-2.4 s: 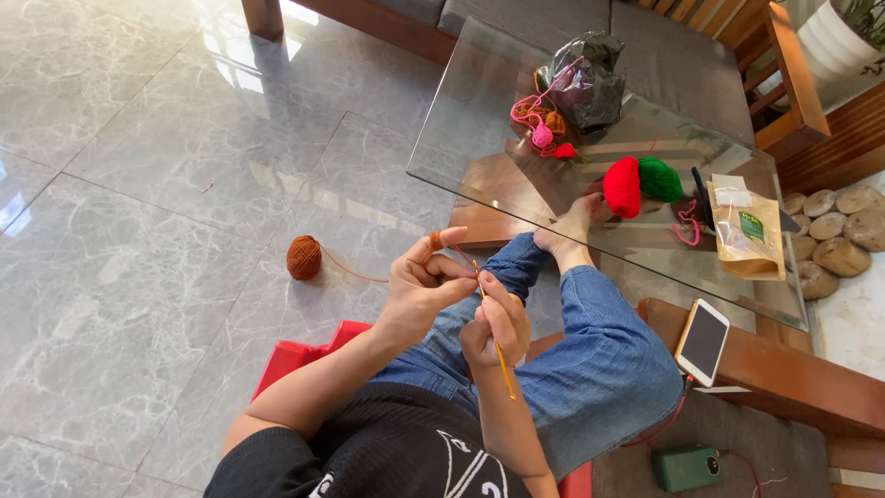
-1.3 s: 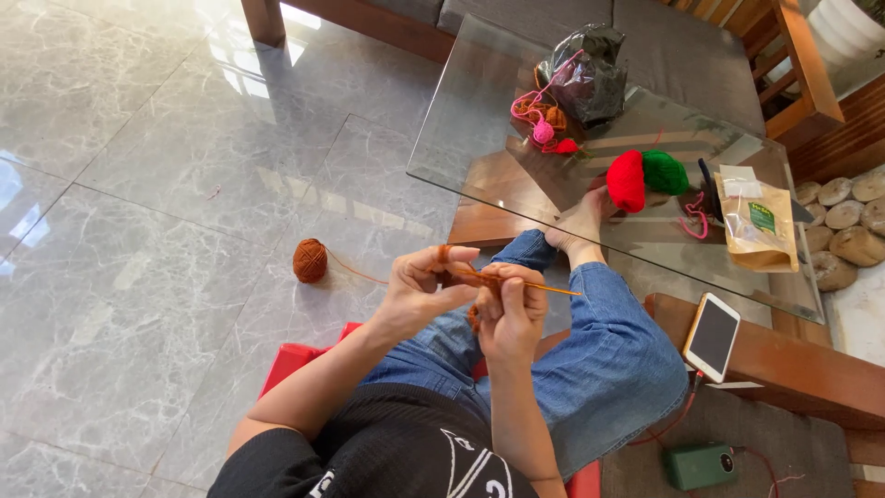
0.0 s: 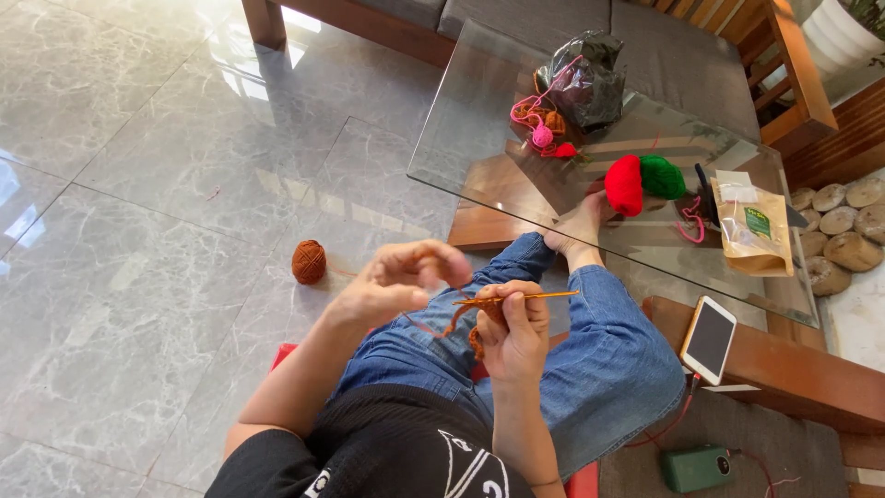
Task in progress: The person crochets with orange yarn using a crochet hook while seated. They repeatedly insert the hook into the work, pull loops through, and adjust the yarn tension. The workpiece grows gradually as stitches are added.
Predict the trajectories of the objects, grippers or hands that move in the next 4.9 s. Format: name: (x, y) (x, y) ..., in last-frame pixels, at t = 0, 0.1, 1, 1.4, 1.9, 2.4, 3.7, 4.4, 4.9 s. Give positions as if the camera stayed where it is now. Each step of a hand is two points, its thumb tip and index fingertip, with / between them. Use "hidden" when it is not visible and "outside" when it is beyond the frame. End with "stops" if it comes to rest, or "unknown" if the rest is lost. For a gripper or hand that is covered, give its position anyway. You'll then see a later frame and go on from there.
orange crochet hook: (517, 297) (514, 299) (497, 327) (515, 340) (522, 353) (537, 357) (554, 331) (540, 285) (549, 300)
orange crocheted piece: (484, 315) (479, 310) (471, 304) (486, 309) (476, 315) (476, 319) (472, 324) (501, 309) (501, 307)
left hand: (431, 305)/(456, 275) (462, 332)/(474, 261) (475, 294)/(462, 256) (479, 298)/(465, 263) (473, 298)/(460, 282) (479, 302)/(453, 283) (471, 310)/(479, 254) (474, 297)/(477, 246) (478, 297)/(476, 238)
right hand: (518, 293)/(505, 293) (509, 292)/(496, 293) (486, 310)/(485, 308) (509, 337)/(505, 321) (521, 354)/(512, 335) (534, 356)/(522, 340) (547, 319)/(529, 328) (543, 280)/(529, 283) (534, 286)/(522, 291)

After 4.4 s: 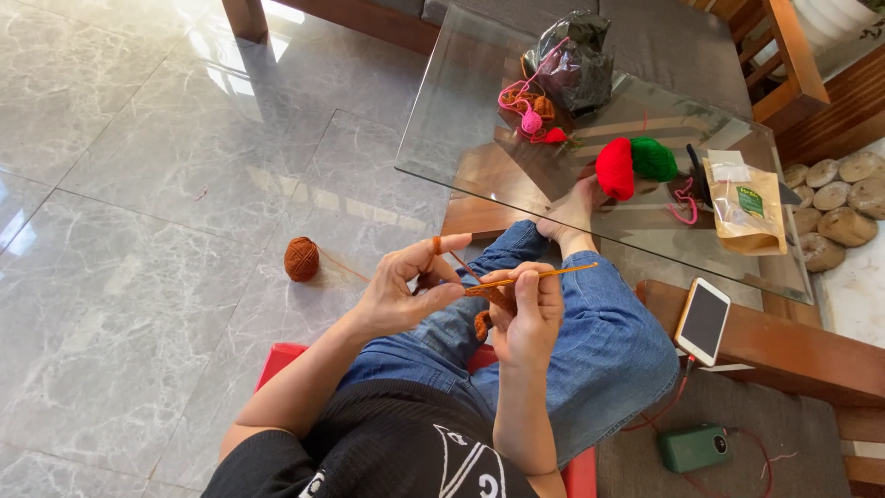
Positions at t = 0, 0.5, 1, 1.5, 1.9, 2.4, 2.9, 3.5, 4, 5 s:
orange crochet hook: (531, 277) (540, 292) (532, 311) (534, 279) (542, 287) (535, 315) (474, 330) (526, 321) (506, 285) (503, 310)
orange crocheted piece: (492, 303) (492, 301) (489, 299) (483, 300) (490, 304) (487, 304) (474, 296) (478, 307) stops
left hand: (464, 292)/(466, 240) (469, 292)/(464, 231) (474, 306)/(475, 246) (472, 305)/(473, 242) (468, 307)/(476, 250) (467, 294)/(470, 250) (464, 285)/(455, 240) (460, 298)/(460, 263) (464, 292)/(440, 205) (468, 303)/(422, 210)
right hand: (535, 272)/(520, 275) (524, 279)/(512, 284) (540, 312)/(531, 304) (541, 277)/(524, 277) (542, 285)/(526, 288) (507, 302)/(502, 302) (457, 311)/(462, 301) (512, 303)/(506, 308) (515, 282)/(498, 281) (485, 303)/(489, 293)

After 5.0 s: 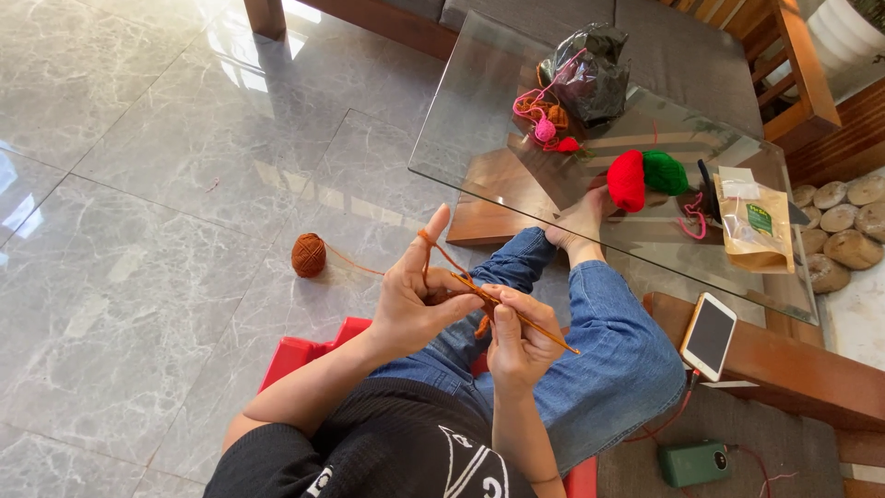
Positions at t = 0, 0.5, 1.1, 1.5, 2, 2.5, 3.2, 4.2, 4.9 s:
orange crochet hook: (516, 313) (507, 323) (538, 340) (542, 326) (541, 333) (532, 309) (553, 321) (545, 291) (544, 288)
orange crocheted piece: (485, 308) (478, 312) (481, 320) (467, 334) (450, 340) (450, 335) (474, 303) (478, 290) (508, 310)
left hand: (482, 304)/(440, 209) (471, 312)/(433, 201) (470, 314)/(450, 208) (463, 321)/(473, 234) (453, 321)/(500, 279) (453, 335)/(495, 288) (486, 324)/(498, 265) (480, 295)/(487, 254) (447, 269)/(456, 271)
right hand: (498, 305)/(502, 296) (493, 312)/(490, 316) (526, 331)/(521, 329) (536, 324)/(530, 323) (520, 328)/(520, 325) (529, 312)/(522, 311) (536, 314)/(535, 314) (545, 292)/(539, 288) (543, 285)/(536, 286)

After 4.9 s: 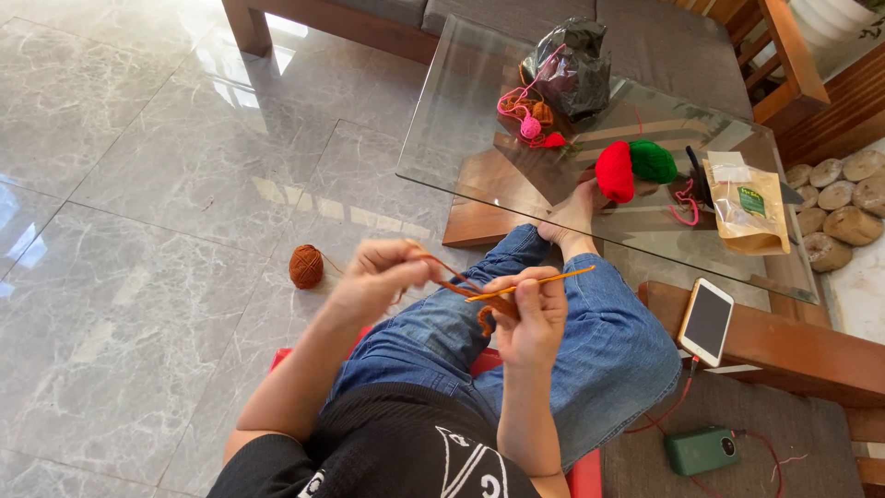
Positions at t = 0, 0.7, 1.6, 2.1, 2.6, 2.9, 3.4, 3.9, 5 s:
orange crochet hook: (531, 282) (529, 293) (508, 334) (530, 294) (527, 289) (538, 296) (544, 318) (485, 330) (504, 300)
orange crocheted piece: (496, 307) (497, 317) (487, 304) (484, 310) (487, 316) (489, 319) (489, 317) (487, 301) (473, 303)
left hand: (432, 270)/(441, 271) (458, 333)/(458, 222) (476, 308)/(456, 233) (473, 315)/(467, 245) (467, 318)/(470, 234) (465, 319)/(468, 237) (462, 310)/(465, 244) (469, 303)/(443, 222) (467, 307)/(454, 218)
right hand: (529, 279)/(523, 281) (533, 289)/(527, 292) (502, 316)/(496, 319) (540, 292)/(528, 290) (533, 287)/(523, 287) (540, 295)/(530, 294) (529, 311)/(523, 311) (470, 319)/(474, 316) (492, 295)/(492, 289)

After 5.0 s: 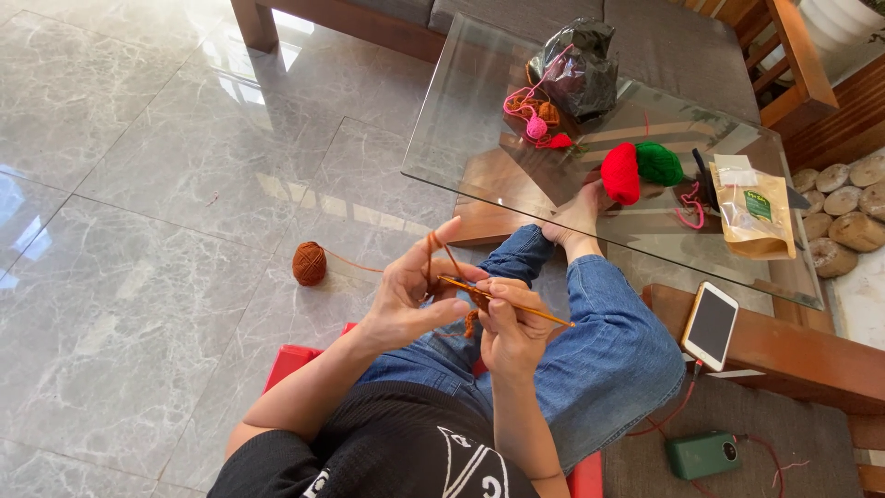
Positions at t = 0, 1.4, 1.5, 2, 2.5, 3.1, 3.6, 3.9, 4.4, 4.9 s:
orange crochet hook: (507, 302) (519, 347) (522, 346) (540, 321) (496, 293) (601, 311) (554, 326) (627, 322) (731, 351) (704, 333)
orange crocheted piece: (476, 304) (478, 313) (475, 315) (455, 332) (474, 308) (551, 340) (508, 340) (553, 339) (647, 347) (626, 335)
rust-orange yarn ball: (308, 264) (308, 264) (308, 264) (308, 264) (308, 264) (308, 264) (315, 292) (317, 288) (328, 285) hidden
left hand: (471, 308)/(458, 219) (472, 302)/(467, 245) (471, 301)/(467, 250) (455, 321)/(464, 291) (479, 294)/(454, 236) (427, 283)/(429, 273) (420, 277)/(407, 176) (362, 204)/(360, 191) (226, 105)/(242, 119) unknown
right hand: (495, 297)/(495, 291) (505, 339)/(507, 326) (516, 340)/(514, 329) (544, 318)/(533, 317) (500, 292)/(489, 296) (615, 300)/(596, 308) (553, 328)/(545, 330) (640, 321)/(625, 325) (746, 344)/(734, 341) (718, 326)/(708, 319)

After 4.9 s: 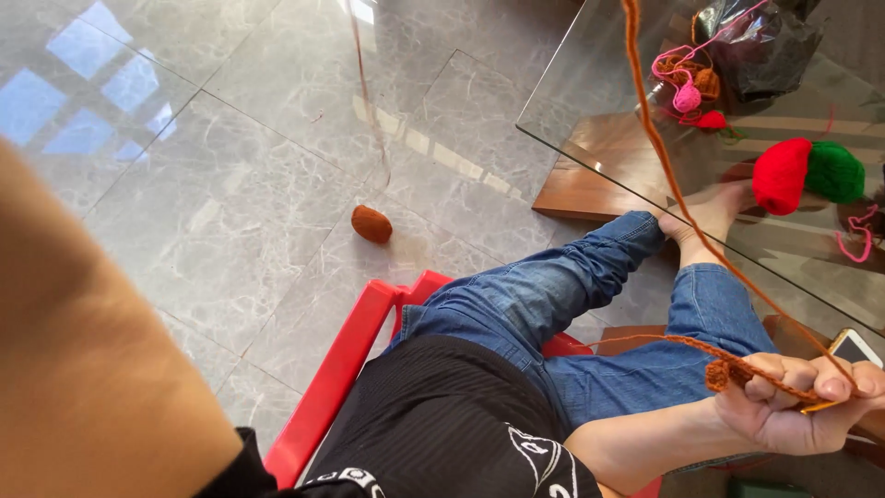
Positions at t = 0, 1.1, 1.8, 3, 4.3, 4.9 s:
orange crochet hook: (846, 400) (630, 301) (591, 321) (604, 323) (641, 304) (593, 329)
orange crocheted piece: (733, 369) (583, 329) (563, 347) (571, 344) (585, 305) (569, 301)
right hand: (870, 397)/(861, 387) (622, 297)/(610, 302) (580, 319)/(572, 320) (578, 321)/(573, 321) (646, 303)/(629, 299) (586, 312)/(586, 313)

